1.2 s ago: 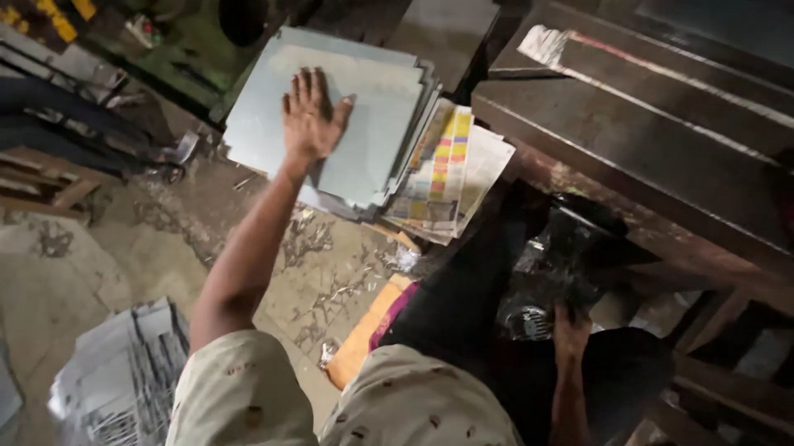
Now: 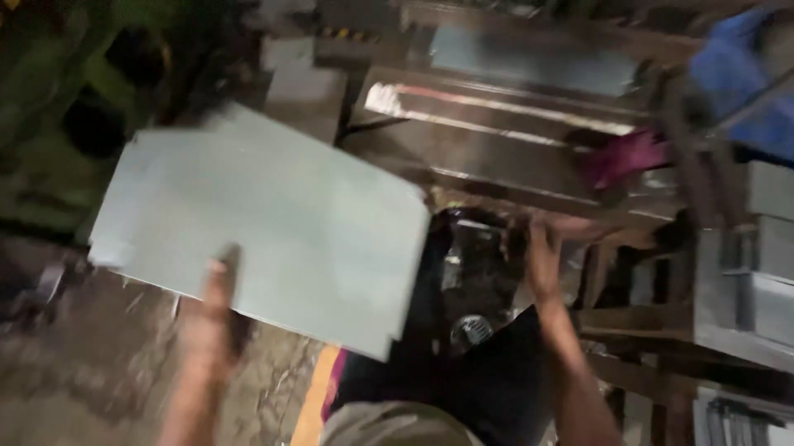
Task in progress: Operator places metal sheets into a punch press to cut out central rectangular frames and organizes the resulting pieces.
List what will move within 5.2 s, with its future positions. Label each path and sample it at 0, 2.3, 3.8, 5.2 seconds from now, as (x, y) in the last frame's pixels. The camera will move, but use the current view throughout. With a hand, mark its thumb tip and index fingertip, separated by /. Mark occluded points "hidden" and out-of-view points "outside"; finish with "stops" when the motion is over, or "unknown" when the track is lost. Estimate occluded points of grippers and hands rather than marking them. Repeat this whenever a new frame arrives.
gray metal sheet: (533, 59) (608, 324) outside outside
gray metal sheet: (304, 229) (523, 56) stops
gray metal sheet: (143, 198) (143, 198) (143, 198) (227, 218)
left hand: (214, 263)/(232, 251) (515, 67)/(515, 82) (462, 325)/(467, 318) (294, 300)/(238, 220)
right hand: (538, 218)/(517, 226) (587, 440)/(583, 422) outside (482, 300)/(490, 289)

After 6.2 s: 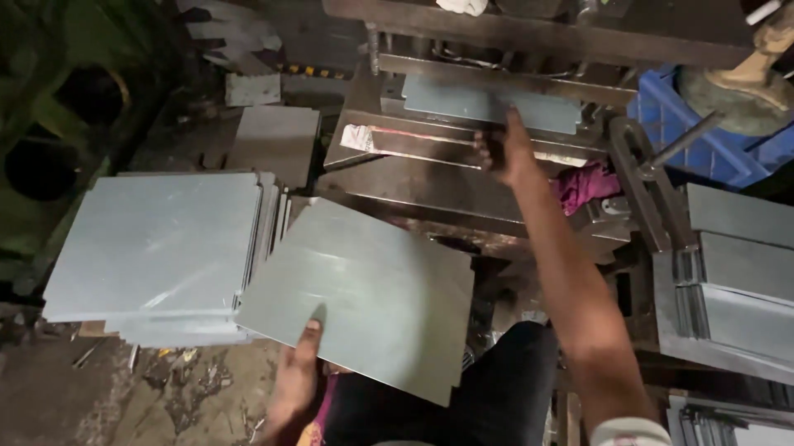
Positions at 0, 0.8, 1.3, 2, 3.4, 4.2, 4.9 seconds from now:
gray metal sheet: (491, 103) (565, 283) (577, 343) (698, 417) (763, 444) stops
gray metal sheet: (360, 297) (427, 171) (471, 99) stops
gray metal sheet: (155, 245) (155, 245) (155, 245) (155, 245) (155, 245) (163, 235) (188, 255)
left hand: (309, 324)/(318, 315) (390, 206)/(396, 194) (455, 105)/(453, 120) (496, 260)/(493, 261) (440, 350)/(442, 339) (197, 219)/(145, 201) (203, 325)/(184, 278)
right hand: (509, 105)/(481, 133) (540, 375)/(559, 367) (581, 415)/(568, 399) outside (608, 379)/(647, 376) (456, 317)/(466, 309) (456, 322)/(465, 314)

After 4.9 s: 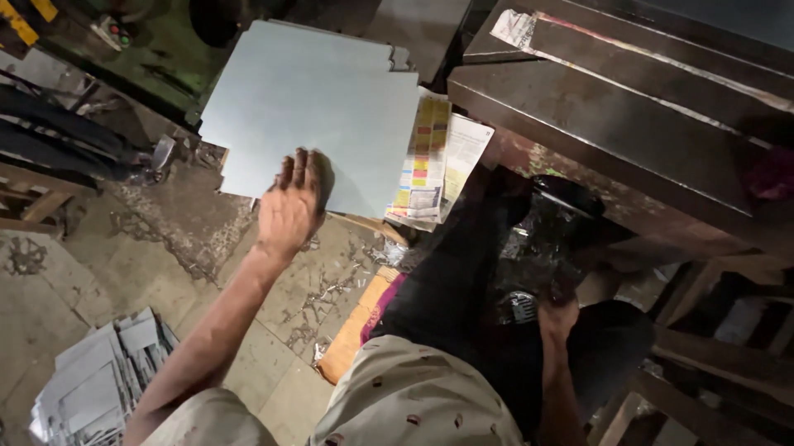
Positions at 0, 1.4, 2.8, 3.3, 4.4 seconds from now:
gray metal sheet: (720, 19) (704, 246) (726, 422) outside hidden
gray metal sheet: (316, 130) (535, 140) (723, 2) stops
left hand: (315, 198)/(309, 150) (494, 173)/(499, 164) (633, 216)/(630, 208) (516, 289)/(516, 284) (470, 227)/(478, 199)
right hand: (545, 286)/(558, 281) (647, 330)/(678, 322) outside outside (673, 344)/(680, 355)

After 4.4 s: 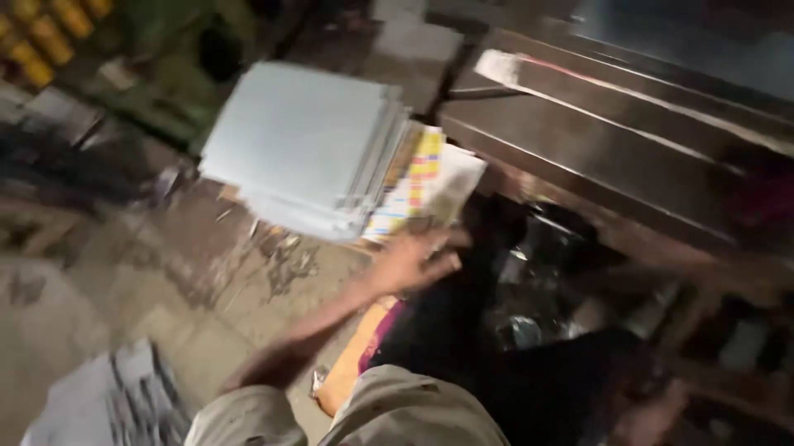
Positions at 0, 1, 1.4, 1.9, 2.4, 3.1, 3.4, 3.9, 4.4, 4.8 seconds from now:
gray metal sheet: (695, 31) (695, 31) (695, 31) (695, 31) (665, 92) (713, 384) (708, 398) outside outside outside
gray metal sheet: (295, 134) (309, 156) (308, 118) (450, 266) (464, 231) (648, 66) (654, 50) (644, 36) stops
left hand: (450, 258)/(457, 232) (324, 249)/(299, 169) (272, 202)/(261, 183) (383, 253)/(393, 257) (425, 253)/(437, 257) (631, 83)/(620, 98) (659, 48)/(646, 71) (611, 252)/(612, 258) (512, 317)/(510, 312) (509, 315)/(510, 311)
right hand: (659, 369)/(668, 380) (535, 323)/(560, 310) (537, 316)/(553, 301) (699, 117)/(644, 136) (650, 145)/(629, 146) outside outside outside outside outside

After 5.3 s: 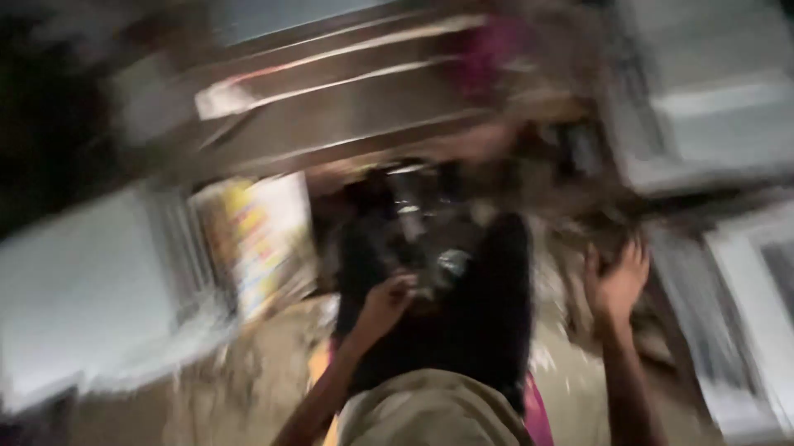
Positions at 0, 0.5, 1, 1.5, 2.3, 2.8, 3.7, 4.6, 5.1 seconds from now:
gray metal sheet: (304, 15) (304, 15) (304, 15) (304, 15) (304, 15) (304, 15) (304, 15) (385, 48) (521, 206)
gray metal sheet: (81, 297) (76, 295) (120, 312) (113, 320) (82, 314) (121, 322) (361, 290) (325, 235) (329, 54)
left hand: (411, 293)/(410, 280) (86, 292)/(27, 285) (160, 295)/(91, 299) (226, 344)/(155, 323) (186, 330)/(128, 305) (230, 344)/(141, 325) (305, 336)/(283, 315) (292, 295)/(288, 276) (264, 109)/(290, 113)
right hand: (591, 250)/(624, 236) (405, 257)/(411, 234) (425, 266)/(435, 252) (425, 259)/(428, 247) (425, 259)/(432, 246) (430, 256)/(435, 244) (388, 13)/(374, 59) (411, 95)/(410, 89) (545, 286)/(553, 274)

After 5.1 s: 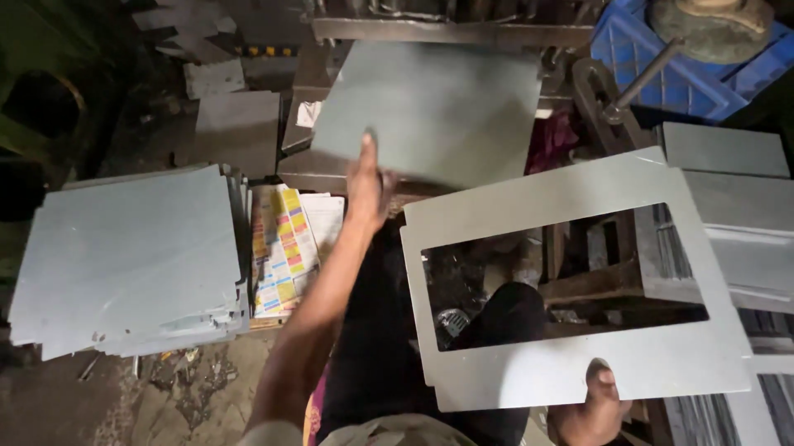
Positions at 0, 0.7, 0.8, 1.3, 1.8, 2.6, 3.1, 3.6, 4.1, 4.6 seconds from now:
gray metal sheet: (564, 282) (541, 315) (539, 323) (557, 336) outside outside stops
gray metal sheet: (428, 111) (418, 81) (421, 80) (452, 66) stops
gray metal sheet: (124, 260) (124, 260) (124, 260) (124, 260) hidden hidden hidden hidden (38, 239) (338, 317)
left hand: (366, 140)/(381, 148) (397, 105)/(392, 124) (404, 95)/(405, 109) (464, 99)/(473, 113) (450, 304)/(451, 304) unknown
right hand: (576, 362)/(585, 353) (566, 389)/(572, 383) (567, 389)/(572, 385) (557, 397)/(583, 392) outside (484, 322)/(481, 318) (479, 333)/(478, 336) (468, 336)/(466, 336) (474, 271)/(469, 260) (457, 72)/(432, 105)

